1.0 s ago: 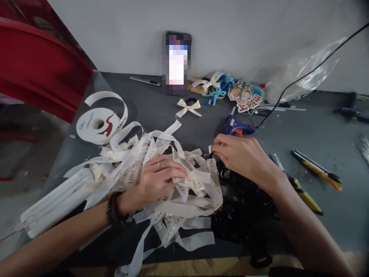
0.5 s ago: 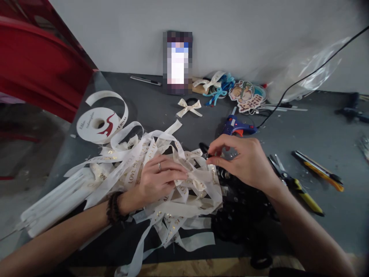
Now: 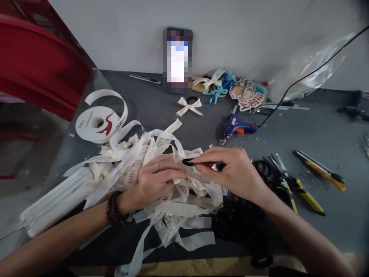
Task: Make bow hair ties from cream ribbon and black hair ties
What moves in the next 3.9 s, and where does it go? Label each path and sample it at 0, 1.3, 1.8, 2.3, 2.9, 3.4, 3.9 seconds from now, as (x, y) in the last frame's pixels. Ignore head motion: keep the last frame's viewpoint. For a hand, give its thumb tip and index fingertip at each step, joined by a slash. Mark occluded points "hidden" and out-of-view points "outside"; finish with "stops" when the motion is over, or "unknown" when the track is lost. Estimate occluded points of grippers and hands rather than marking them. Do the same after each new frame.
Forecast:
black hair tie: (190, 162) (193, 165) (193, 165) (193, 167) (192, 170) stops
cream ribbon bow: (190, 178) (186, 181) (186, 180) (184, 182) (182, 182) stops
left hand: (179, 171)/(187, 178) (177, 171)/(185, 176) (177, 171)/(186, 175) (178, 169)/(185, 173) (175, 167)/(184, 171) (171, 169)/(183, 175) (175, 168)/(182, 175)
right hand: (199, 166)/(191, 164) (197, 170)/(191, 174) (199, 172)/(189, 176) (195, 174)/(188, 182) (193, 177)/(190, 184) (191, 181)/(189, 186) (190, 182)/(189, 186)

